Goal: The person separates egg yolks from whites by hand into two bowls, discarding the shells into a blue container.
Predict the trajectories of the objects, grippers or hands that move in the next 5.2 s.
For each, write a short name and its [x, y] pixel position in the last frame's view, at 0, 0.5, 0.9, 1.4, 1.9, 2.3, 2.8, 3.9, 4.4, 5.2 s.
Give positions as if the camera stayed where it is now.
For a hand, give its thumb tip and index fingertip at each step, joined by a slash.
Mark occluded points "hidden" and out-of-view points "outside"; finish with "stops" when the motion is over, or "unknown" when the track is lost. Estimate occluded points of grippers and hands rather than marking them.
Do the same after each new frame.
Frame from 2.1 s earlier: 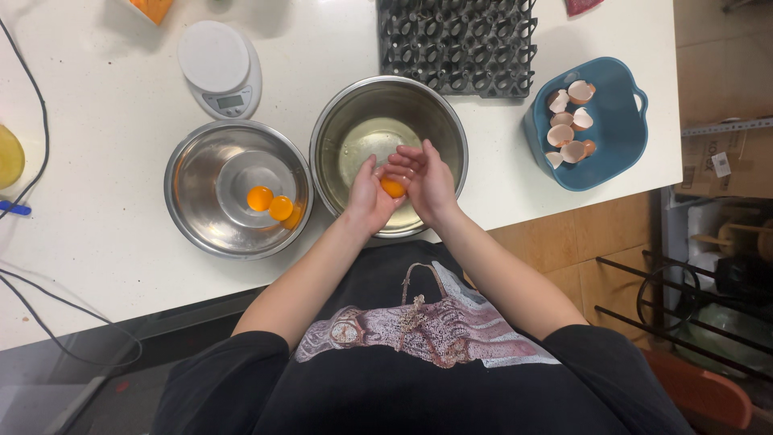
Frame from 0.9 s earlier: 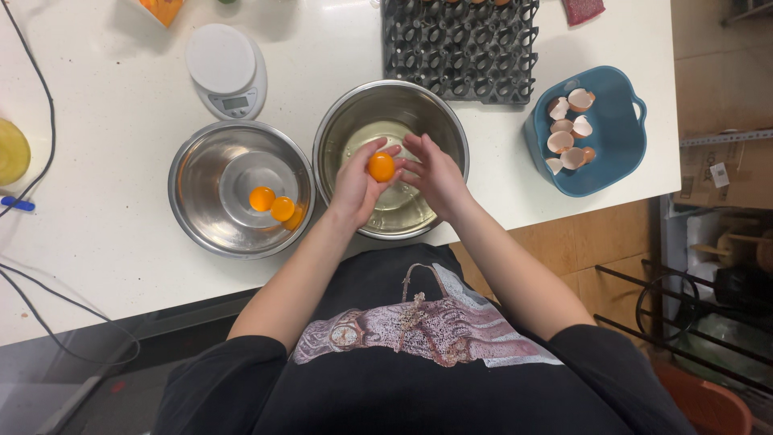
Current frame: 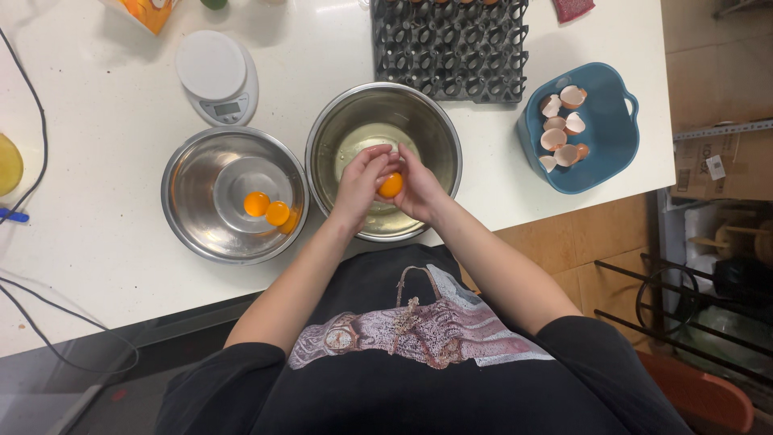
orange egg yolk: [390, 185] [396, 174] [388, 193] [369, 170] [368, 168] [390, 182] [399, 175] [384, 190] [370, 166] [369, 161]
left hand: [381, 157]/[390, 147] [357, 158]/[375, 157] [365, 161]/[392, 164] [348, 146]/[374, 146] [356, 151]/[370, 145] [376, 164]/[390, 156] [360, 162]/[367, 149] [365, 165]/[392, 165] [346, 144]/[374, 143] [344, 142]/[370, 137]
right hand: [403, 143]/[377, 157] [415, 138]/[387, 155] [418, 142]/[390, 157] [430, 148]/[405, 163] [419, 148]/[398, 151] [407, 142]/[378, 157] [416, 141]/[392, 157] [421, 147]/[396, 161] [440, 154]/[415, 168] [372, 183]/[397, 156]

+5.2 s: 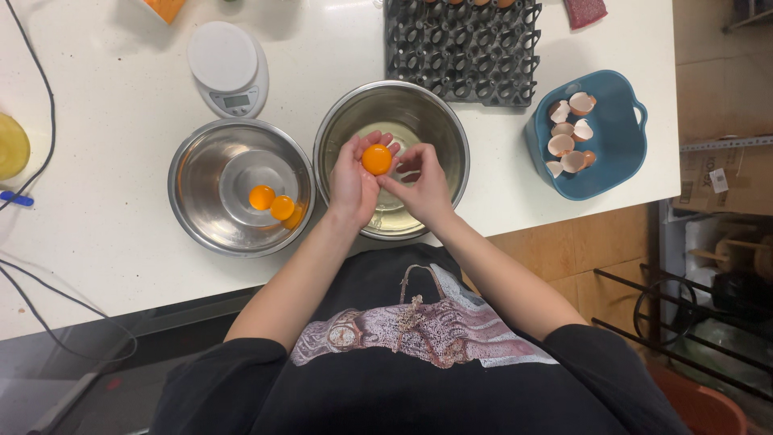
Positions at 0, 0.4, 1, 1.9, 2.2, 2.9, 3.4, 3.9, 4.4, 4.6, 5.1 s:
orange egg yolk: [377, 158] [378, 162] [373, 161] [379, 168] [381, 169] [381, 167] [379, 167] [375, 166] [358, 163] [359, 164] [363, 168]
left hand: [353, 138]/[379, 134] [359, 141]/[384, 141] [355, 140]/[379, 138] [362, 141]/[388, 143] [365, 142]/[391, 147] [364, 140]/[392, 145] [360, 137]/[388, 141] [357, 139]/[384, 142] [339, 137]/[365, 139] [340, 140]/[366, 141] [344, 146]/[370, 147]
right hand: [379, 180]/[405, 154] [386, 179]/[387, 184] [407, 175]/[401, 184] [386, 192]/[387, 166] [389, 187]/[384, 166] [398, 194]/[402, 173] [414, 193]/[428, 189] [425, 186]/[430, 184] [431, 185]/[437, 183] [431, 181]/[428, 177] [417, 182]/[421, 177]

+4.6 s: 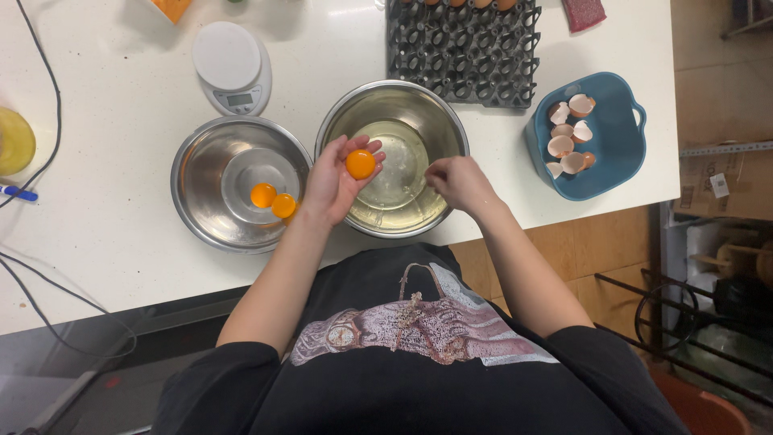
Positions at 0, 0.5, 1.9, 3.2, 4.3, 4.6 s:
orange egg yolk: [360, 163] [363, 167] [397, 174] [376, 168] [357, 152] [369, 158]
left hand: [341, 138]/[367, 140] [345, 145]/[371, 146] [346, 155]/[352, 143] [355, 144]/[382, 144] [336, 134]/[362, 132] [349, 139]/[374, 138]
right hand: [432, 181]/[428, 177] [418, 182]/[421, 177] [417, 139]/[391, 154] [443, 145]/[414, 158] [416, 154]/[413, 141] [413, 146]/[395, 144]

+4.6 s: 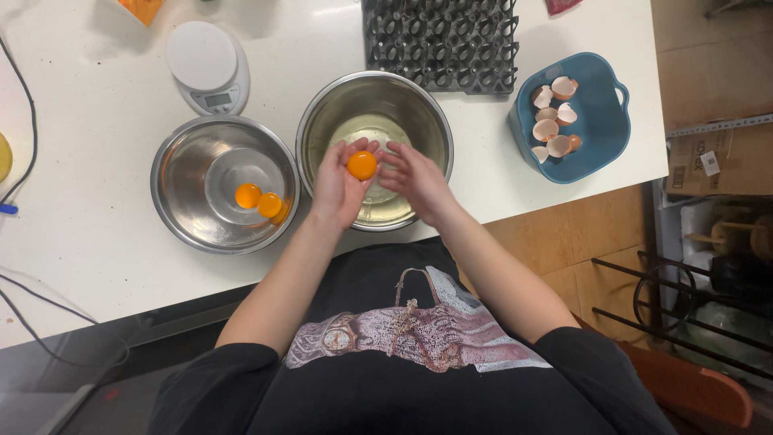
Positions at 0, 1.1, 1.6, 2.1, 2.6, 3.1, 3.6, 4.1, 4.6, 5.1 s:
orange egg yolk: [361, 164] [395, 172] [387, 183] [278, 190] [294, 178] stops
brown egg: outside outside outside outside outside outside outside [471, 96] [478, 159] [483, 151]
left hand: [340, 144]/[366, 141] [358, 155]/[384, 156] [366, 159]/[396, 162] [258, 169]/[278, 165] [244, 166]/[263, 167] [383, 173]/[391, 167] [416, 158]/[420, 151] [395, 164]/[403, 158] [384, 177]/[392, 172] [387, 179]/[394, 174]
right hand: [406, 147]/[388, 146] [423, 138]/[385, 151] [443, 137]/[406, 146] [424, 142]/[397, 154] [418, 144]/[393, 156] [468, 77]/[472, 69] [471, 23]/outside [474, 100]/[475, 86] [469, 170]/[481, 141] [474, 160]/[488, 133]

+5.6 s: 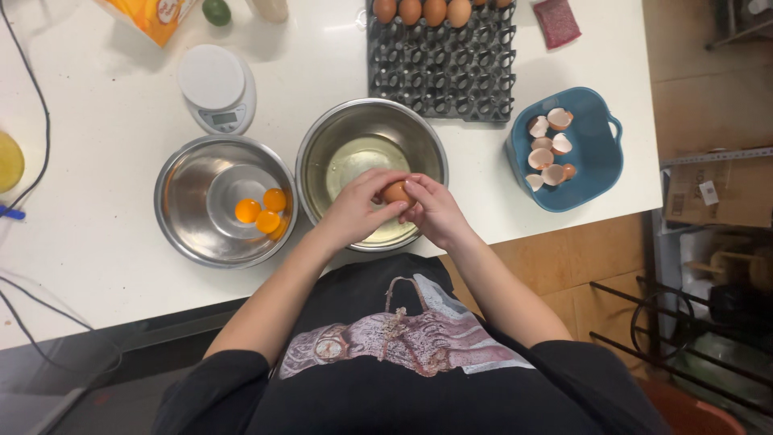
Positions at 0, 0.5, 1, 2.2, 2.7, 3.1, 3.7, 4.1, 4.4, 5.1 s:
brown egg: [397, 193] [391, 191] [390, 191] [465, 169] [474, 175] [431, 177] [397, 188] stops
left hand: [401, 205]/[404, 173] [386, 204]/[388, 175] [387, 204]/[386, 179] [378, 196]/[380, 174] [369, 194]/[373, 181] [414, 196]/[417, 161] [393, 197]/[382, 182] [394, 200]/[380, 183] [394, 203]/[393, 182] [394, 199]/[396, 176]
right hand: [412, 183]/[400, 181] [403, 191]/[398, 183] [398, 199]/[391, 185] [467, 176]/[470, 155] [463, 182]/[483, 162] [449, 173]/[430, 166] [402, 196]/[397, 178] [397, 199]/[393, 180] stops

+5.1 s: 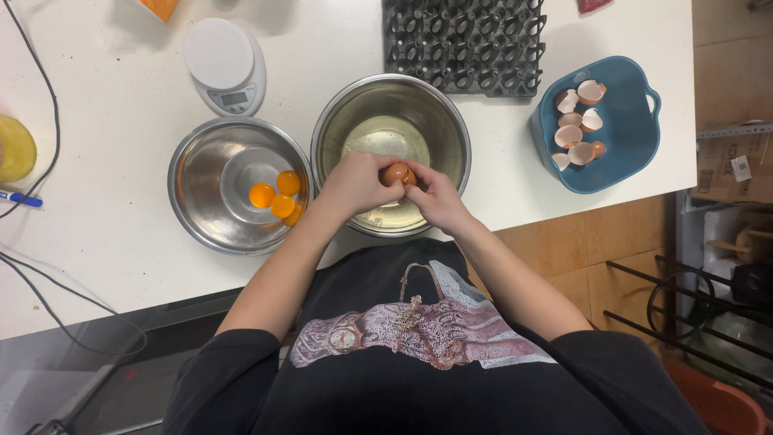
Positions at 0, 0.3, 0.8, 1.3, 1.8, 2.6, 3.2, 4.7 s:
smaller brown eggshell half: hidden hidden [389, 158] [377, 154] [380, 153] [539, 129] stops
larger brown eggshell half: hidden hidden [413, 173] [420, 171] [422, 169] [390, 176] [380, 171] [414, 156]
orange egg yolk: hidden [407, 176] [411, 172] [419, 169] [421, 169] [389, 176] [376, 169] [366, 172]
left hand: [400, 186]/[402, 163] [400, 183]/[402, 159] [391, 174]/[396, 148] [381, 171]/[378, 138] [395, 174]/[388, 140] [487, 143]/[482, 122] [353, 145]/[384, 150] [353, 143]/[379, 151]
right hand: [405, 188]/[395, 163] [409, 187]/[400, 159] [422, 183]/[410, 151] [428, 183]/[417, 147] [430, 180]/[418, 149] [409, 171]/[392, 155] [388, 179]/[375, 154] [419, 177]/[408, 141]

